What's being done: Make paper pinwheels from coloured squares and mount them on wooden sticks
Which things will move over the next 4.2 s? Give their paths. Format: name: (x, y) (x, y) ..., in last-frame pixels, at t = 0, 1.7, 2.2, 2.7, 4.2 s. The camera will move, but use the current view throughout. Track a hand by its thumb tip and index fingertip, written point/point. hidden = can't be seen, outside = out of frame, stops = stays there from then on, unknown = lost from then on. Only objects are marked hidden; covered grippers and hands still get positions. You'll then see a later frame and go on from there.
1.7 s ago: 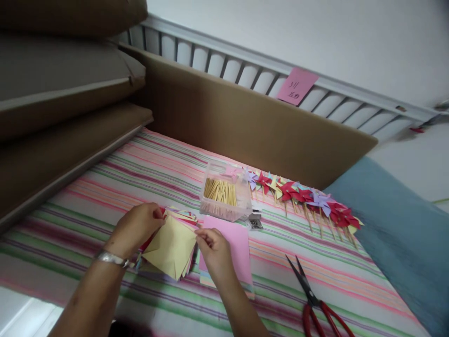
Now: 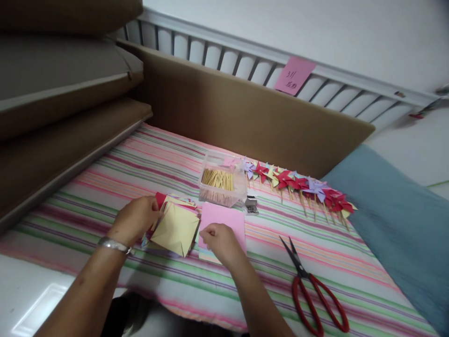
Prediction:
yellow paper square: (175, 229) (173, 216) (172, 214) (170, 211) (169, 207)
right hand: (200, 231)/(199, 241) (171, 245)/(173, 222) (167, 238)/(170, 224) (165, 235)/(168, 226) (172, 223)/(170, 226)

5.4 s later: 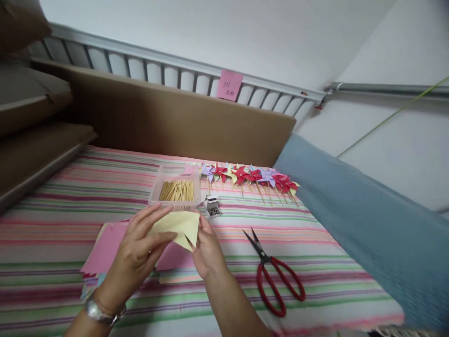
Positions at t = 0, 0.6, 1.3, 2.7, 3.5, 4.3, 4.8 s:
yellow paper square: (178, 227) (187, 221) (165, 226) (171, 226) (173, 241) (175, 235) (156, 229)
left hand: (163, 234)/(174, 234) (169, 229)/(167, 210) (167, 223)/(165, 213) (172, 228)/(176, 222) (175, 240)/(179, 226) (175, 234)/(176, 234) (157, 228)/(158, 227)
right hand: (188, 221)/(191, 209) (198, 217)/(199, 208) (185, 224)/(190, 210) (176, 235)/(175, 237) (179, 237)/(186, 213) (175, 235)/(181, 216) (174, 239)/(166, 230)

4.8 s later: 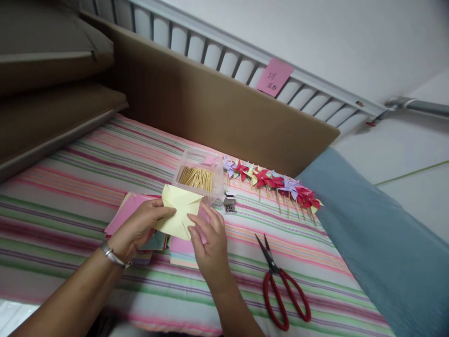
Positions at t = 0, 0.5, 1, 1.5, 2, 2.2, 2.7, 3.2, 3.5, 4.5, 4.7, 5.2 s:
yellow paper square: (180, 212) (176, 211) (189, 217) (189, 220) (192, 237) (196, 243) (201, 237) (200, 224) (196, 222) (179, 211) (183, 213) (189, 219)
left hand: (181, 210)/(181, 210) (178, 212)/(177, 211) (193, 222)/(193, 218) (194, 227)/(194, 225) (190, 240)/(190, 240) (193, 247)/(195, 249) (198, 231)/(196, 225) (203, 221)/(202, 219) (198, 218)/(198, 215) (180, 208)/(182, 205) (186, 213)/(185, 209) (195, 224)/(193, 219)
right hand: (196, 226)/(190, 215) (187, 232)/(178, 236) (194, 226)/(191, 229) (193, 227)/(192, 230) (200, 233)/(205, 206) (198, 246)/(196, 214) (201, 235)/(203, 208) (202, 221)/(212, 201) (200, 222)/(209, 204) (190, 231)/(181, 231) (190, 228)/(185, 229) (196, 226)/(194, 229)

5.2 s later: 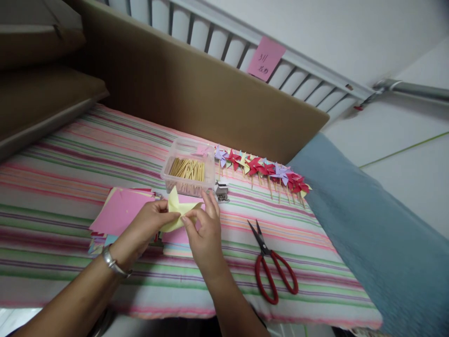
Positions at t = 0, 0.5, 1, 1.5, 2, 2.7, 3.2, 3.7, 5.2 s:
yellow paper square: (179, 211) (177, 213) (180, 219) (192, 233) (187, 216) (167, 207) (165, 204) (173, 209) (177, 210)
left hand: (184, 215)/(182, 211) (185, 217)/(183, 215) (182, 225)/(179, 227) (192, 229)/(189, 224) (194, 214)/(194, 212) (171, 203)/(169, 204) (169, 203)/(168, 204) (180, 211)/(180, 206) (183, 210)/(182, 209)
right hand: (187, 217)/(184, 220) (186, 216)/(184, 219) (190, 221)/(191, 202) (194, 229)/(193, 200) (190, 214)/(198, 196) (183, 220)/(190, 195) (184, 223)/(172, 218) (183, 219)/(180, 222) (196, 210)/(196, 205)

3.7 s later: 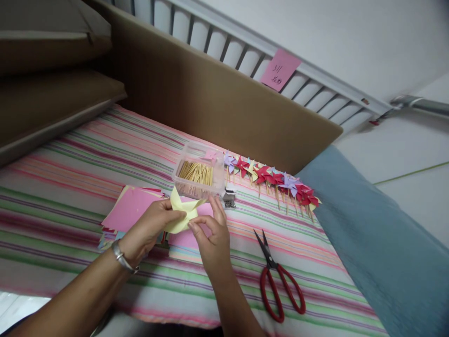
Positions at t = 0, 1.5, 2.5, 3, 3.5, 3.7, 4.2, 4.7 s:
yellow paper square: (183, 212) (187, 213) (172, 196) (164, 187) (146, 181) (152, 184) (194, 216) (201, 233)
right hand: (192, 223)/(189, 225) (206, 215)/(206, 210) (224, 205)/(220, 201) (222, 200)/(224, 201) (221, 198)/(225, 195) (222, 202)/(223, 202) (201, 233)/(208, 211) (219, 241)/(214, 235)

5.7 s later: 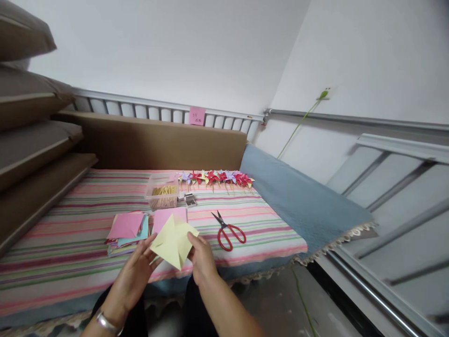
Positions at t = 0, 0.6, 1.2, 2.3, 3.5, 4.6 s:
yellow paper square: (174, 242) (156, 247) (133, 254) (139, 283) (141, 287) (126, 277)
red-handled scissors: (224, 226) (225, 226) (224, 235) (201, 332) (202, 327) (220, 310)
right hand: (187, 232)/(184, 233) (211, 233)/(211, 230) (224, 241)/(226, 233) outside outside outside/(203, 319)

